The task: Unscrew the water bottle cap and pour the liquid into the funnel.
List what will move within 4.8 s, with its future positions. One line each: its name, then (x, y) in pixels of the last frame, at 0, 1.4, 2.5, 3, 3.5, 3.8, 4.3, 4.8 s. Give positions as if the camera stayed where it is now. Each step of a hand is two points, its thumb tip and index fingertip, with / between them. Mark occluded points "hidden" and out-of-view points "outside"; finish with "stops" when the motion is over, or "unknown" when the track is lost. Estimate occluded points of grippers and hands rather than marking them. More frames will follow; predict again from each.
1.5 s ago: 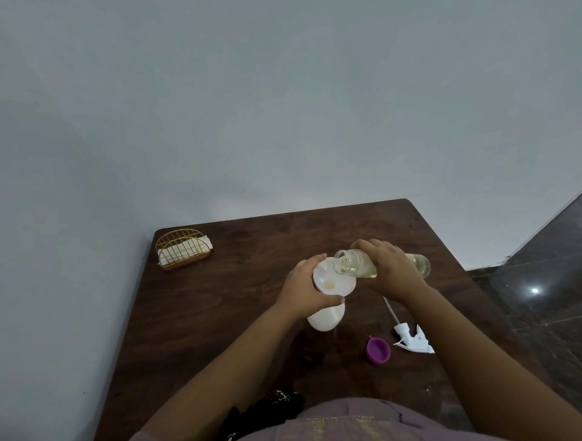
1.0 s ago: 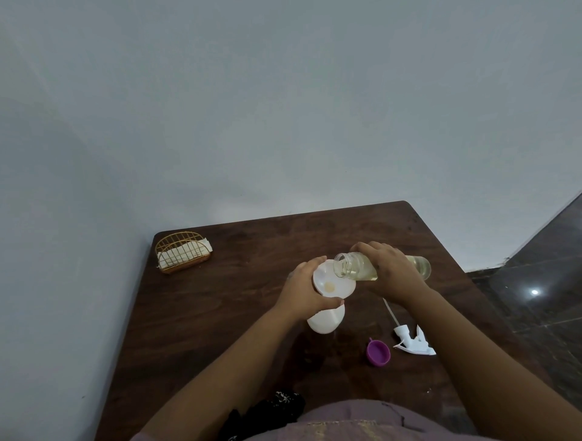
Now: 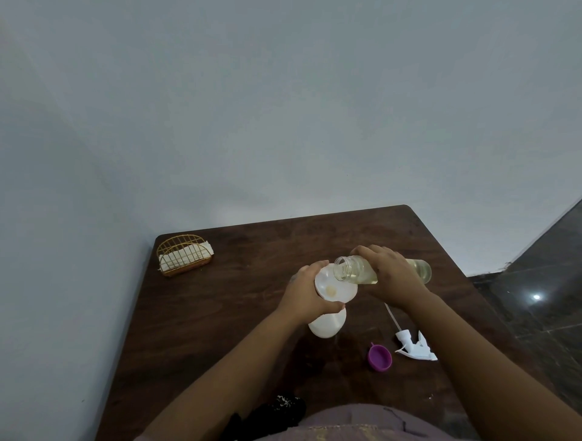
right hand: (355, 285)/(351, 259) (361, 264)/(372, 242) (357, 281)/(352, 261) (357, 278)/(351, 257) (359, 275)/(351, 256) (357, 275)/(350, 256) (356, 277)/(349, 259) (354, 278)/(348, 259)

